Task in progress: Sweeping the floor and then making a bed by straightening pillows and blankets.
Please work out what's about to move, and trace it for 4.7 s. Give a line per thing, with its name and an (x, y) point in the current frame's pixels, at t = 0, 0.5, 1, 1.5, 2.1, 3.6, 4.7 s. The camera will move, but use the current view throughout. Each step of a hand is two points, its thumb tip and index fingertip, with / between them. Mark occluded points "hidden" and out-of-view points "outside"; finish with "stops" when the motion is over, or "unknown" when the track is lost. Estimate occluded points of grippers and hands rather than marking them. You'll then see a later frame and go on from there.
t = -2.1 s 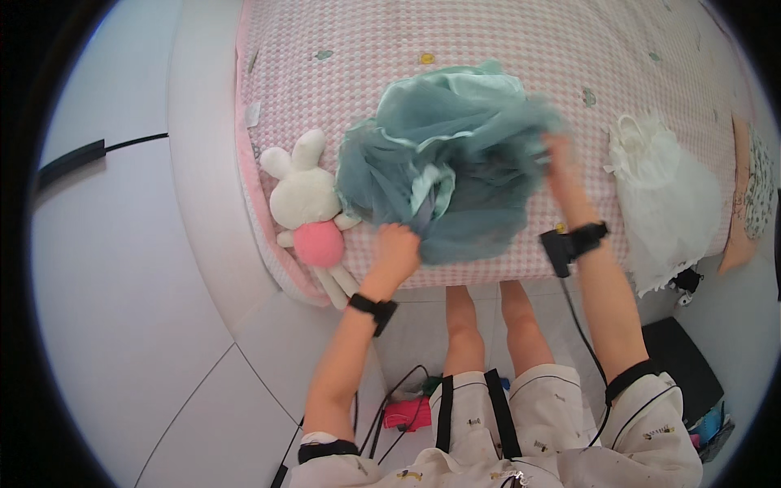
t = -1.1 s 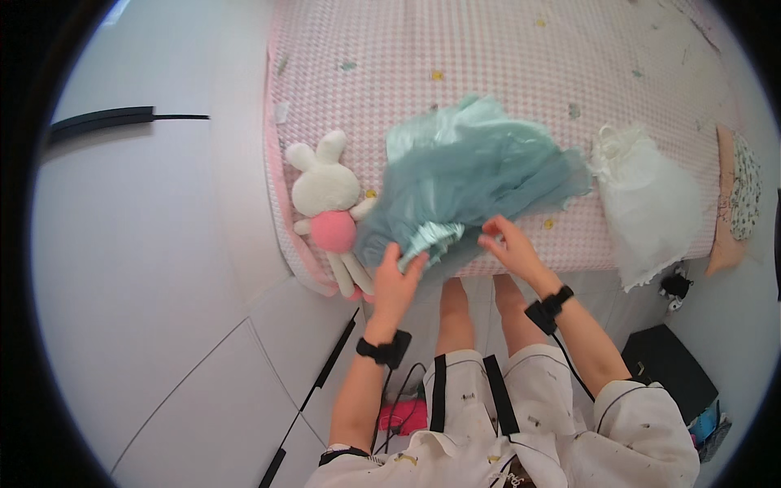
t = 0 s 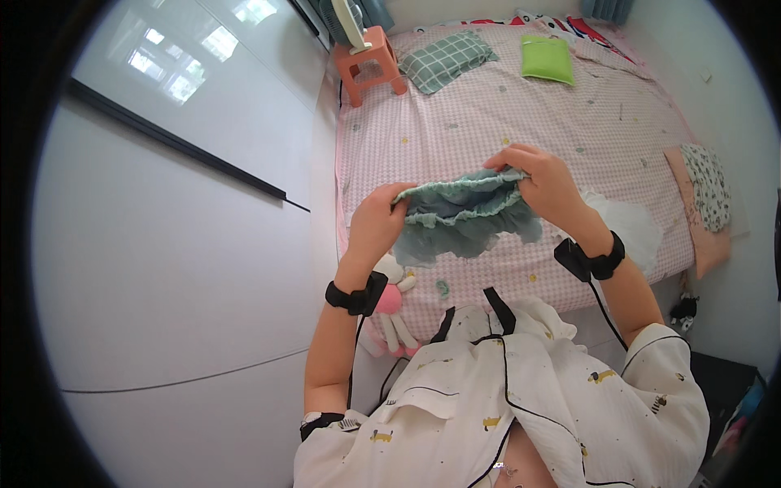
teal tulle skirt: (464, 217) (455, 220) (462, 269) (466, 221) (384, 182) (401, 204) (401, 204)
white tulle dress: (628, 229) (628, 229) (628, 229) (628, 229) (628, 229) (633, 218) (622, 188)
left hand: (409, 194)/(409, 182) (405, 262)/(421, 252) (440, 233)/(447, 238) (450, 252)/(446, 224) (384, 178)/(385, 167) (587, 240)/(581, 235) (622, 208)/(612, 205)
right hand: (521, 172)/(497, 163) (521, 250)/(513, 251) (476, 225)/(450, 202) (462, 246)/(454, 228) (582, 373)/(586, 370) (677, 317)/(675, 317) (615, 128)/(614, 124)

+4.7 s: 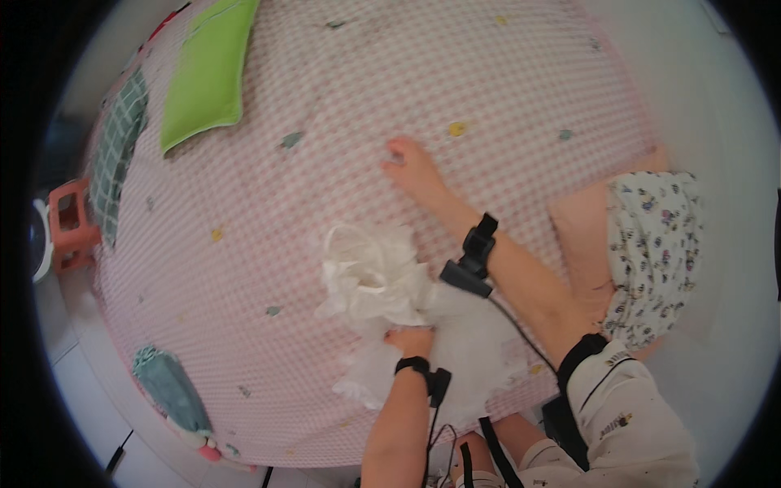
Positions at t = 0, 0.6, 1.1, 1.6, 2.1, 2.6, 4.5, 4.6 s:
white tulle dress: (409, 311) (499, 368) (660, 435) (660, 435) (660, 435) (660, 435) (476, 311) (480, 313)
thin gray pen: hidden (566, 378) (605, 438) hidden hidden hidden hidden hidden
left hand: (422, 325)/(406, 311) (378, 301)/(371, 296) (454, 379)/(452, 371) (490, 392)/(481, 377) (469, 398)/(452, 382) (488, 401)/(463, 378) (472, 379)/(465, 375) (476, 380)/(470, 376)
right hand: (382, 170)/(383, 154) (549, 389)/(554, 379) (592, 440)/(596, 436) outside (607, 469)/(611, 465) (598, 357)/(606, 341) (615, 319)/(617, 292) (620, 322)/(621, 297)

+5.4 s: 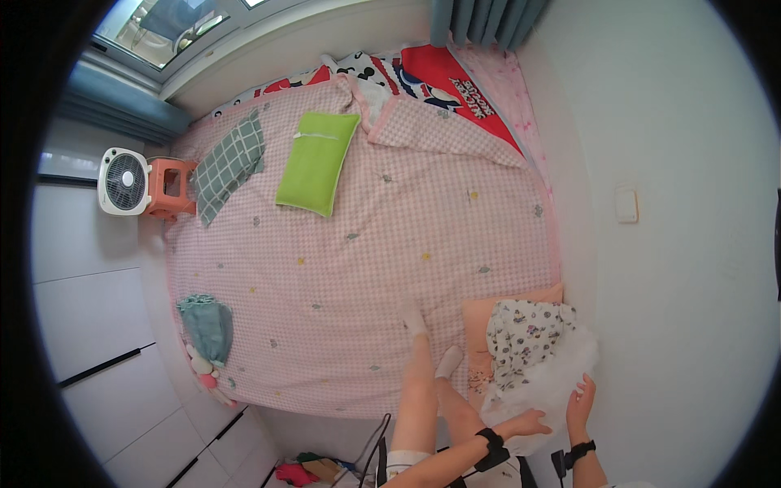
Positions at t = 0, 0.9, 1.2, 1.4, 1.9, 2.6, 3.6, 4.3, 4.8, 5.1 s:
white tulle dress: (545, 390) hidden hidden hidden hidden hidden (507, 395) stops
Mickey Mouse quilt: (433, 83) (433, 83) (433, 83) (433, 83) (395, 55) (371, 58) (369, 67) (362, 60) (370, 58) (380, 50)
sliding window sash: (262, 6) (262, 6) (262, 6) (262, 6) (262, 6) (262, 6) outside outside outside outside
left hand: (543, 421)/(540, 406) (388, 268)/(391, 271) (419, 272)/(425, 278) (419, 265)/(426, 276) (446, 116)/(421, 130) (433, 130)/(425, 135) (452, 120)/(451, 124) (440, 114)/(436, 118) (447, 109)/(444, 112) (456, 103)/(456, 107)
right hand: (574, 388)/(583, 371) (536, 107)/(534, 101) (486, 109)/(492, 100) (488, 106)/(498, 98) (464, 135)/(464, 135) unknown

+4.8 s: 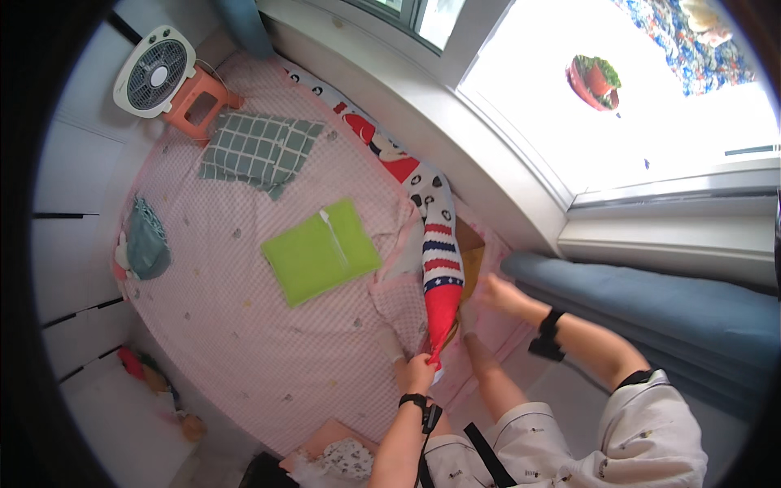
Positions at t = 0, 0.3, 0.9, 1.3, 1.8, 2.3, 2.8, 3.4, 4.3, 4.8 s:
Mickey Mouse quilt: (441, 256) (463, 251) (502, 272) (486, 262) (423, 281) (423, 285) (490, 265) (485, 268) (473, 263) (479, 263)
brown bamboo mat: (470, 254) (470, 254) (470, 254) (470, 254) (456, 270) (469, 268) (469, 268) hidden hidden hidden
pink gingham blanket: (256, 274) (256, 274) (256, 274) (256, 274) (256, 274) (256, 274) (256, 274) (256, 274) (299, 321) (328, 312)
left hand: (440, 356)/(436, 352) (450, 357)/(448, 354) (492, 357)/(487, 363) (442, 364)/(440, 359) (395, 351)/(390, 347) (393, 355)/(388, 350) (522, 327)/(520, 315) (487, 323)/(489, 318) (372, 300)/(373, 301) (443, 306)/(442, 306)
right hand: (474, 303)/(483, 287) (467, 336)/(452, 350) (495, 308)/(484, 310) (476, 353)/(475, 349) (461, 302)/(453, 295) (515, 312)/(515, 299) (523, 297)/(528, 302) (572, 293)/(575, 296) (553, 298)/(550, 295) (541, 320)/(540, 308)

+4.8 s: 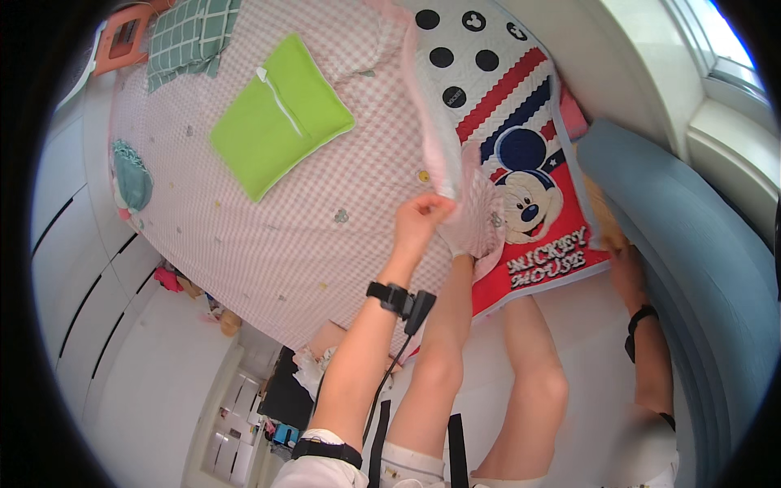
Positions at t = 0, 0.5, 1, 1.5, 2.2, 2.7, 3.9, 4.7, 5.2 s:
Mickey Mouse quilt: (519, 165) outside stops
pink gingham blanket: (293, 207) (224, 247) (227, 247) (247, 276) (325, 195) (272, 156) stops
left hand: (458, 212)/(458, 211) (504, 226)/(500, 227) (516, 259)/(513, 259) (589, 232)/(581, 237) (469, 255)/(468, 257) (408, 352)/(408, 353) (301, 393)/(310, 390) (153, 281)/(161, 279) (74, 190)/(78, 189)
right hand: (616, 255)/(619, 236) (602, 255)/(607, 232) (538, 288)/(537, 271) (615, 265)/(612, 256) (636, 234)/(638, 240) (636, 220)/(638, 228) (715, 172)/(719, 195) unknown

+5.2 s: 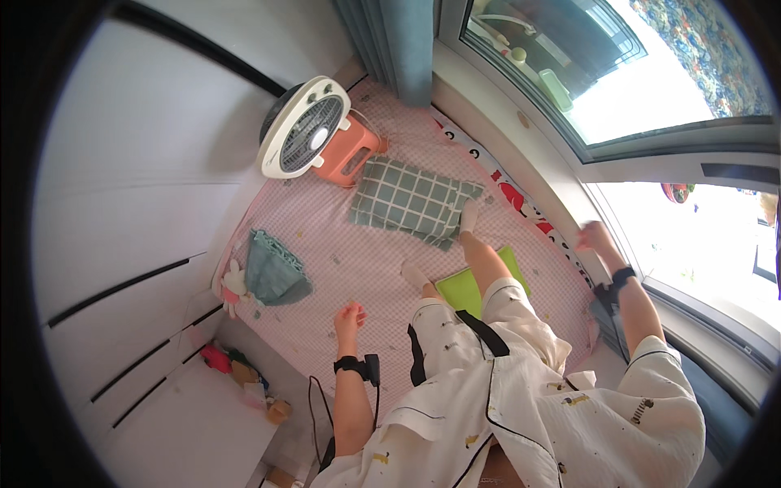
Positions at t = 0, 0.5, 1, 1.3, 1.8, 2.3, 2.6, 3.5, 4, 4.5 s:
pink gingham blanket: (372, 281) (372, 281) (372, 281) (387, 246) (375, 300) stops
left hand: (351, 311)/(356, 312) (425, 284)/(406, 281) (427, 279)/(415, 259) (426, 280)/(417, 263) (432, 269)/(422, 253) (393, 285)/(397, 285) (372, 328)/(376, 329) (383, 352)/(387, 348) (395, 381)/(401, 378) (401, 439)/(405, 437)
right hand: (598, 231)/(597, 231) (548, 233)/(543, 220) (471, 171)/(480, 158) (475, 174)/(477, 177) (472, 155)/(473, 157) (499, 196)/(501, 200) (519, 197)/(523, 200) (500, 174)/(505, 176) (510, 216)/(512, 217) (535, 330)/(536, 330)

